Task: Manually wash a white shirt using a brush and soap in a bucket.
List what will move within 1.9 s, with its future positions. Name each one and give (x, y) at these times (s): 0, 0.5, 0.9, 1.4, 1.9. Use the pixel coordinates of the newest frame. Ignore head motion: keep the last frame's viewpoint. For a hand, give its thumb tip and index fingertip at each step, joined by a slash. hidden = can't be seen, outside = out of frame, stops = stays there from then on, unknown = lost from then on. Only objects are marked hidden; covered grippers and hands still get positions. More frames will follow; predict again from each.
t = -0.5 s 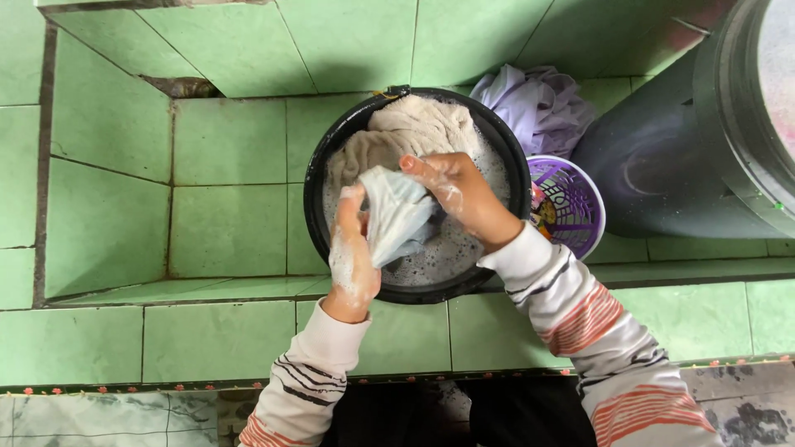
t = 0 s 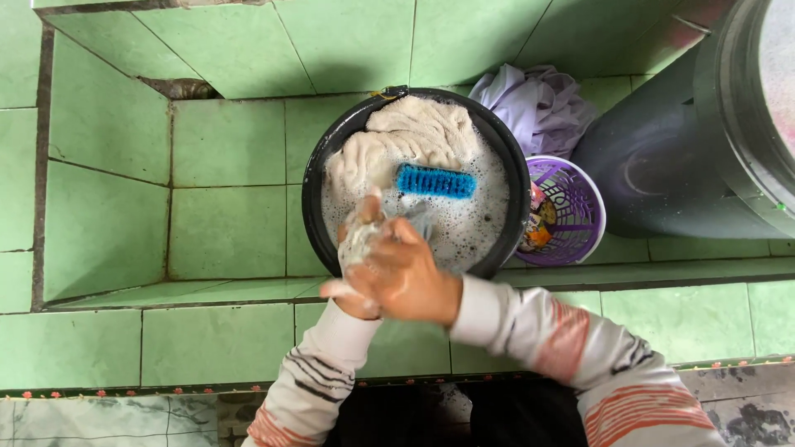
wet white shirt: (363, 241) (396, 225) (391, 222) (363, 232) (382, 239)
left hand: (359, 201)/(376, 198) (382, 214)/(402, 198) (355, 204)/(368, 193) (392, 229)/(398, 201) (372, 218)/(394, 204)
right hand: (355, 257)/(339, 253) (397, 170)/(413, 193) (406, 210)/(396, 209) (362, 198)/(364, 191) (377, 228)/(380, 223)

